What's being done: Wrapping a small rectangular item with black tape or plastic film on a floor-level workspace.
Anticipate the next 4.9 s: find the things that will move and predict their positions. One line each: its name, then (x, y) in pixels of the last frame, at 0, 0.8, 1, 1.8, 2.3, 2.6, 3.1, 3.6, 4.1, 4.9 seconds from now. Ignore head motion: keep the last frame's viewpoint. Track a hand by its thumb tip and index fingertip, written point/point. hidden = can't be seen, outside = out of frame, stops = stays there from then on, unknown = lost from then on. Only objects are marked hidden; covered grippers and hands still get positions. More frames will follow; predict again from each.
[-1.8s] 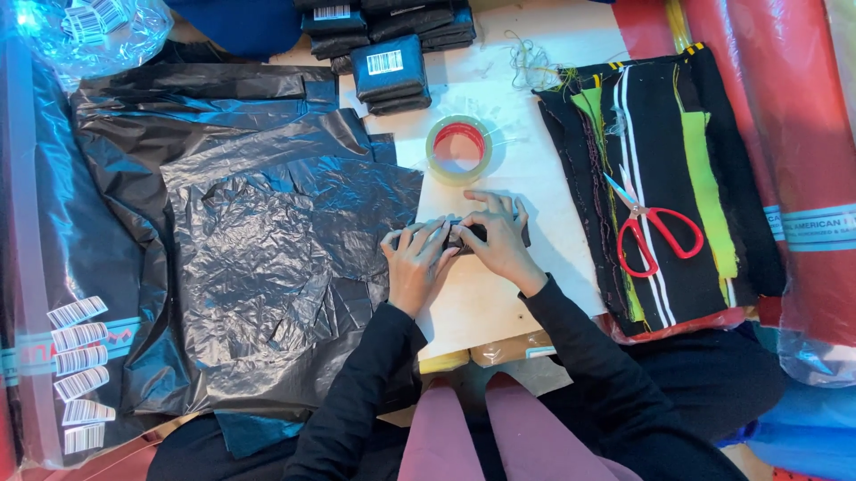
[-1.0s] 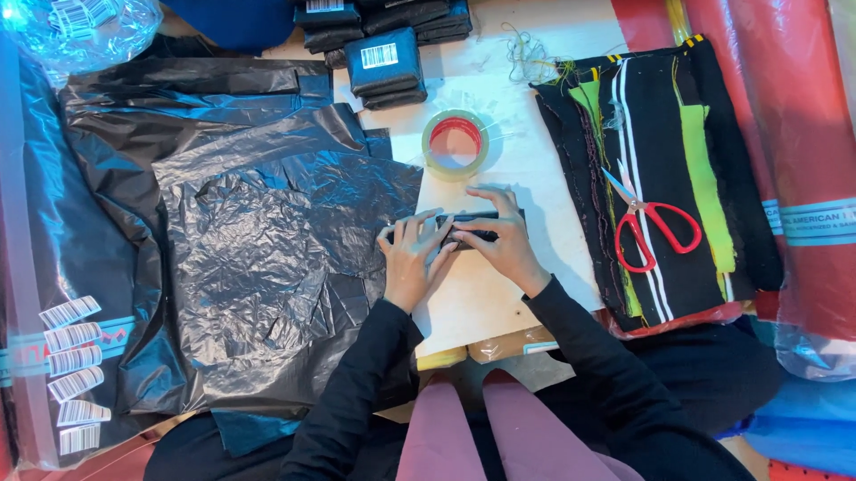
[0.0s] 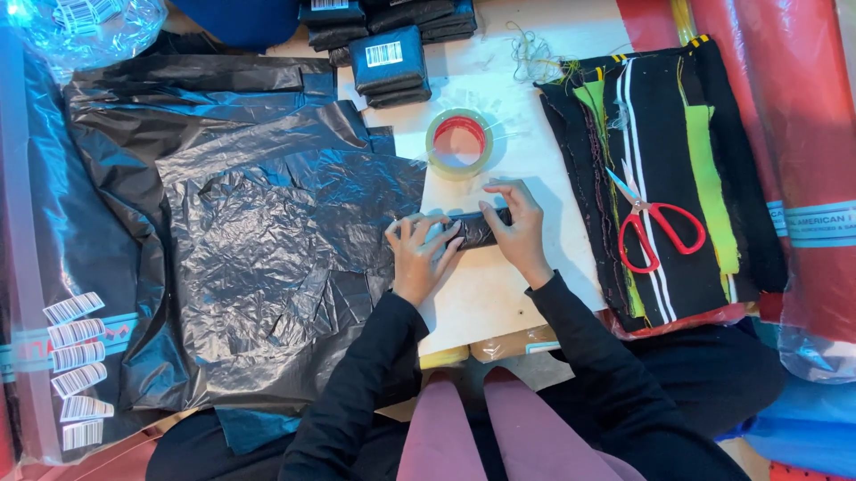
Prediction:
red-handled scissors: (645, 212) (645, 212) (645, 212) (645, 212) (646, 220) (644, 214) (611, 181) stops
strip of clear tape: hidden (512, 140) (515, 122) (484, 183) hidden hidden hidden (475, 182) (472, 182) (468, 226)
right hand: (482, 199)/(483, 186) (525, 139)/(526, 137) (528, 117)/(528, 115) (492, 186)/(495, 186) (640, 250)/(657, 220) (647, 246)/(667, 220) (618, 200)/(624, 169) (482, 184)/(489, 180) (477, 184)/(485, 173) (473, 229)/(490, 217)

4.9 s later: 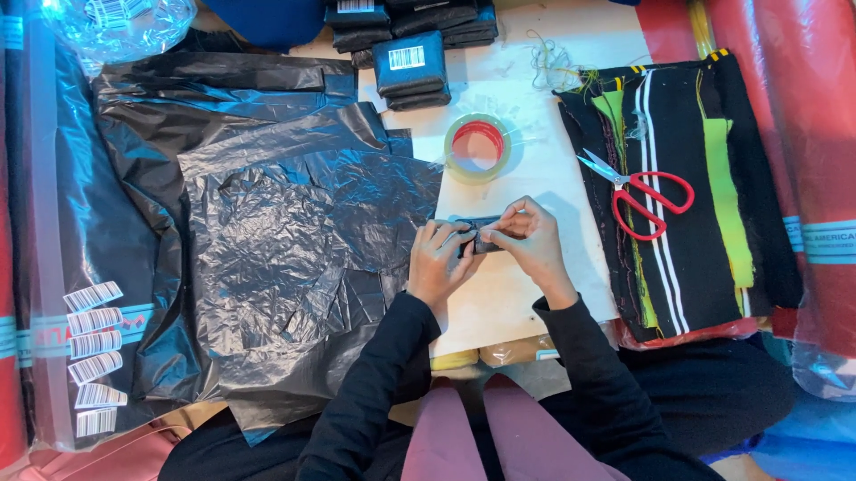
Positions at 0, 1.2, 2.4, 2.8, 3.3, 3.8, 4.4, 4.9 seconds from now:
left hand: (473, 238)/(474, 236) (474, 241)/(475, 241) (475, 238)/(475, 238) (473, 240)/(474, 239) (474, 239)/(474, 240) (473, 240)/(460, 238) stops
right hand: (486, 233)/(503, 221) (483, 233)/(497, 230) (486, 228)/(494, 226) (482, 229)/(489, 228) (483, 226)/(489, 222) (476, 230)/(477, 231) (479, 250)/(481, 237) (482, 241)/(485, 242)

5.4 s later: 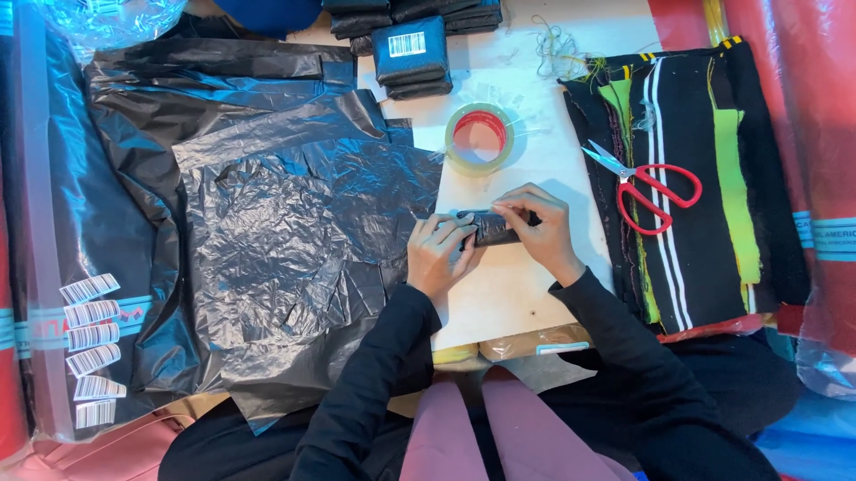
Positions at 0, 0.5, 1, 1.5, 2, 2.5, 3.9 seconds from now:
right hand: (496, 207)/(495, 210) (491, 197)/(486, 200) (487, 206)/(484, 205) (487, 208)/(482, 208) (486, 208)/(483, 208) (484, 211)/(485, 212) (479, 233)/(480, 236)

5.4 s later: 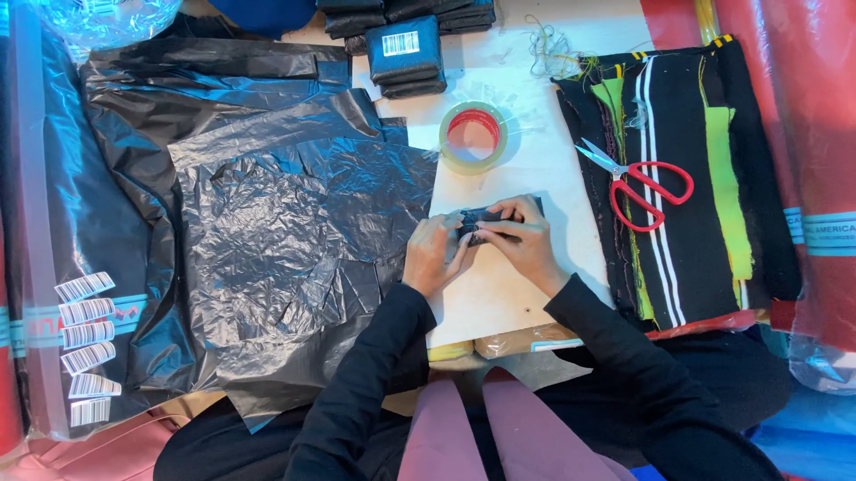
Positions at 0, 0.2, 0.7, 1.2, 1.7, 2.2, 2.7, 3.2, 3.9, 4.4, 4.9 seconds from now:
small black plastic-wrapped package: (481, 222) (481, 221) (483, 221) (483, 221) (483, 223) (487, 232) (493, 234) (491, 228) (491, 225) (491, 227) (467, 237)
left hand: (471, 232)/(460, 225) (471, 232)/(460, 227) (469, 230)/(457, 227) (471, 233)/(460, 231) (471, 232)/(458, 229) (489, 240)/(477, 222) (486, 225)/(478, 219) (475, 215)/(476, 214) (485, 212)/(482, 213) (493, 215)/(487, 199) (494, 248)/(478, 193)
right hand: (477, 231)/(478, 225) (472, 230)/(478, 222) (474, 249)/(480, 201) (472, 239)/(469, 216) (471, 251)/(474, 202) (479, 241)/(506, 215) (482, 237)/(507, 212) (482, 232)/(496, 209) (481, 231)/(491, 212) (478, 233)/(510, 209) (488, 267)/(489, 215)

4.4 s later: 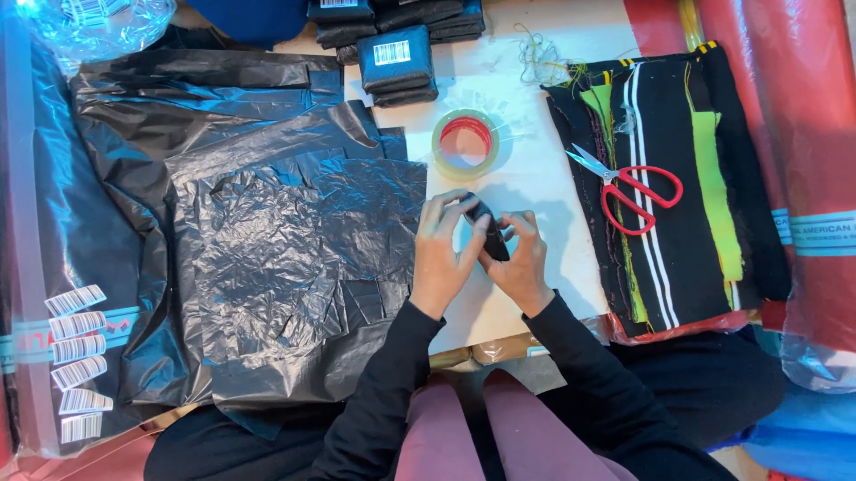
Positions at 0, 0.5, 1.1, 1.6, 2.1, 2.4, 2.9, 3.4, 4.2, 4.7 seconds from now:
small black plastic-wrapped package: (484, 228) (461, 239) (458, 254) (458, 267) (456, 262) (457, 256) (460, 260) (462, 256) (468, 236) (489, 250)
left hand: (486, 217)/(479, 201) (488, 249)/(471, 196) (486, 259)/(474, 205) (474, 271)/(487, 232) (472, 266)/(483, 229) (477, 257)/(477, 208) (476, 266)/(482, 219) (478, 264)/(481, 205) (490, 232)/(471, 224) (512, 274)/(485, 219)
right hand: (471, 236)/(503, 211) (482, 268)/(482, 217) (499, 233)/(499, 237) (506, 245)/(502, 249) (505, 247)/(501, 246) (504, 231)/(499, 237) (509, 236)/(503, 243) (514, 241)/(509, 242) (490, 259)/(490, 221) (495, 288)/(484, 237)

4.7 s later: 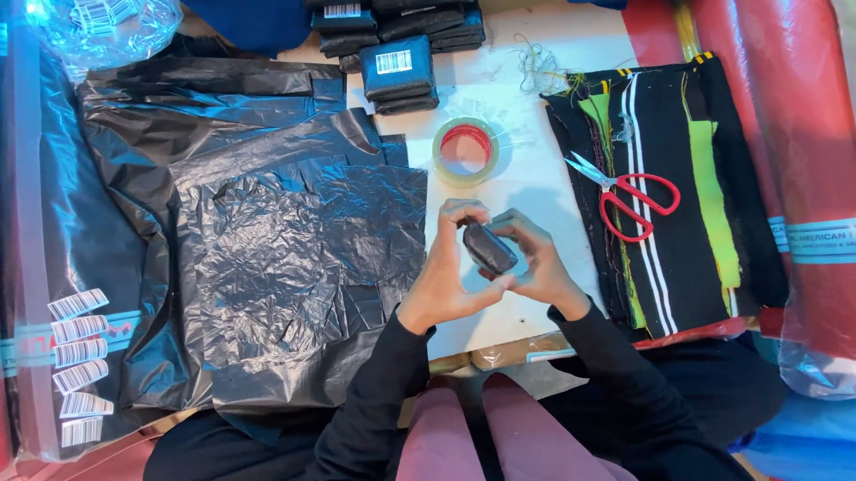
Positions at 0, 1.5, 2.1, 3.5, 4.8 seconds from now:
small black plastic-wrapped package: (488, 250) (508, 254) (510, 252) (500, 262) (474, 247)
left hand: (511, 274)/(485, 219) (470, 243)/(467, 246) (474, 236)/(469, 240) (478, 230)/(456, 247) (456, 202)/(457, 190)
right hand: (494, 288)/(483, 238) (490, 247)/(523, 235) (491, 243)/(525, 231) (480, 275)/(512, 238) (504, 227)/(452, 245)

